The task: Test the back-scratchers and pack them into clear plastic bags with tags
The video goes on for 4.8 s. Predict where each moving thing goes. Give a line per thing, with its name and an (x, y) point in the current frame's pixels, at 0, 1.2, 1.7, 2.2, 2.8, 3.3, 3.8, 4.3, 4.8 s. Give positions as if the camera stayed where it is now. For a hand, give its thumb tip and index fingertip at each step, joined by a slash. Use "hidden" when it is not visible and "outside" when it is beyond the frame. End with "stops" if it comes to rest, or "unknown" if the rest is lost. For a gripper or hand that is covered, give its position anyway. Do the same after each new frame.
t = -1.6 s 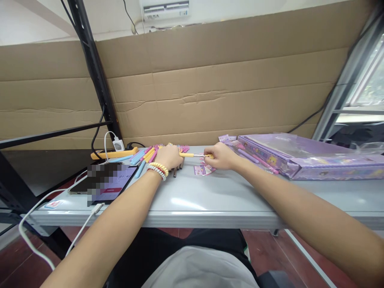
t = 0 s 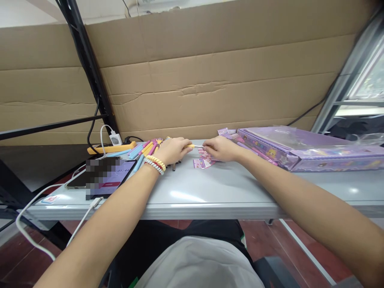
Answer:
yellow telescopic back-scratcher: (196, 146) (196, 148) (196, 149) (195, 148) (194, 146) (197, 146) (198, 149) (198, 155) (204, 156)
left hand: (192, 148)/(192, 146) (193, 149)/(187, 154) (196, 149)/(183, 156) (195, 147)/(177, 154) (193, 144)/(178, 152) (191, 148)/(185, 149) (192, 151)/(185, 155) (195, 155)/(181, 160) (194, 160)/(183, 160)
right hand: (206, 149)/(208, 153) (204, 149)/(203, 152) (204, 150)/(208, 156) (201, 150)/(205, 155) (199, 149)/(206, 156) (203, 149)/(206, 154) (203, 151)/(204, 152) (200, 159)/(203, 158) (209, 159)/(212, 161)

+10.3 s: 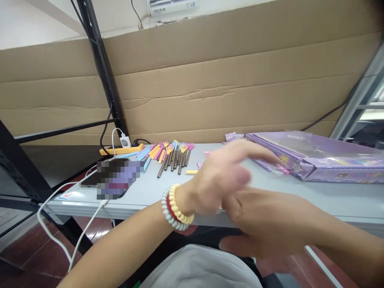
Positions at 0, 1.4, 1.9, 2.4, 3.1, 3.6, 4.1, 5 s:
yellow telescopic back-scratcher: (193, 172) (193, 172) (193, 172) (193, 172) (193, 172) (193, 172) (210, 170) (200, 146)
left hand: (250, 162)/(283, 171) (180, 148)/(179, 147) (182, 152)/(181, 152) (183, 154)/(179, 155) (173, 151)/(172, 152) (174, 150)/(175, 151) (184, 145)/(181, 152) (191, 148)/(192, 151)

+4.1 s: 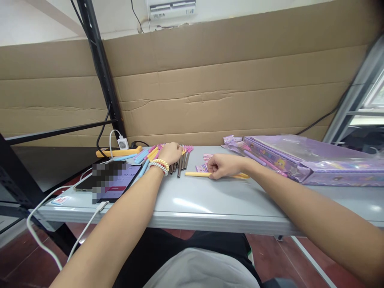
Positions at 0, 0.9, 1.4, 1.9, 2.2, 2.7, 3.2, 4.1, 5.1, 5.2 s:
yellow telescopic back-scratcher: (215, 174) (202, 149) (202, 152) (215, 129) (222, 127) (216, 128) (200, 139) (221, 155) (219, 174) (219, 174)
left hand: (183, 147)/(180, 155) (191, 151)/(191, 154) (200, 153)/(202, 152) (170, 140)/(173, 141) (171, 138)/(174, 137) (171, 138)/(174, 140) (199, 142)/(197, 144) (191, 145)/(189, 149) (178, 155)/(180, 156) (179, 154)/(180, 156)
right hand: (213, 178)/(215, 175) (215, 149)/(223, 153) (212, 149)/(217, 155) unknown

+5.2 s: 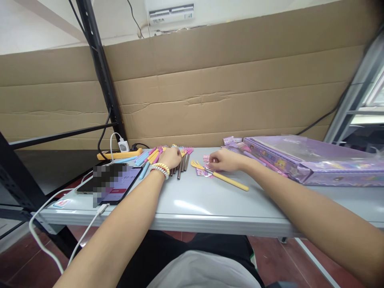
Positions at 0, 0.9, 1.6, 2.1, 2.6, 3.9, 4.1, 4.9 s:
yellow telescopic back-scratcher: (219, 175) (219, 175) (218, 175) (218, 175) (219, 175) (202, 146) (201, 138) (212, 128)
left hand: (179, 156)/(180, 158) (190, 166)/(198, 161) (192, 166)/(195, 163) (191, 166)/(195, 163) (190, 165)/(195, 164) (201, 148)/(202, 147) (191, 142)/(192, 142) (163, 137)/(166, 135)
right hand: (210, 165)/(214, 168) (240, 156)/(239, 153) unknown

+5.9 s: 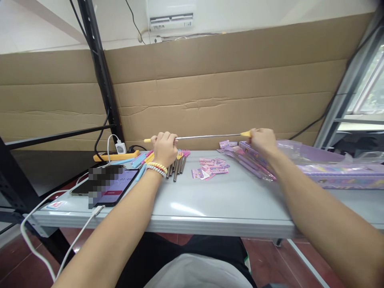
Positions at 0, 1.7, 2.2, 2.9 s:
yellow telescopic back-scratcher: (201, 137) (220, 129) (220, 135) (213, 138)
right hand: (253, 131)/(248, 137) (289, 110)/(282, 116) (309, 118)/(297, 122) (279, 131)/(277, 130)

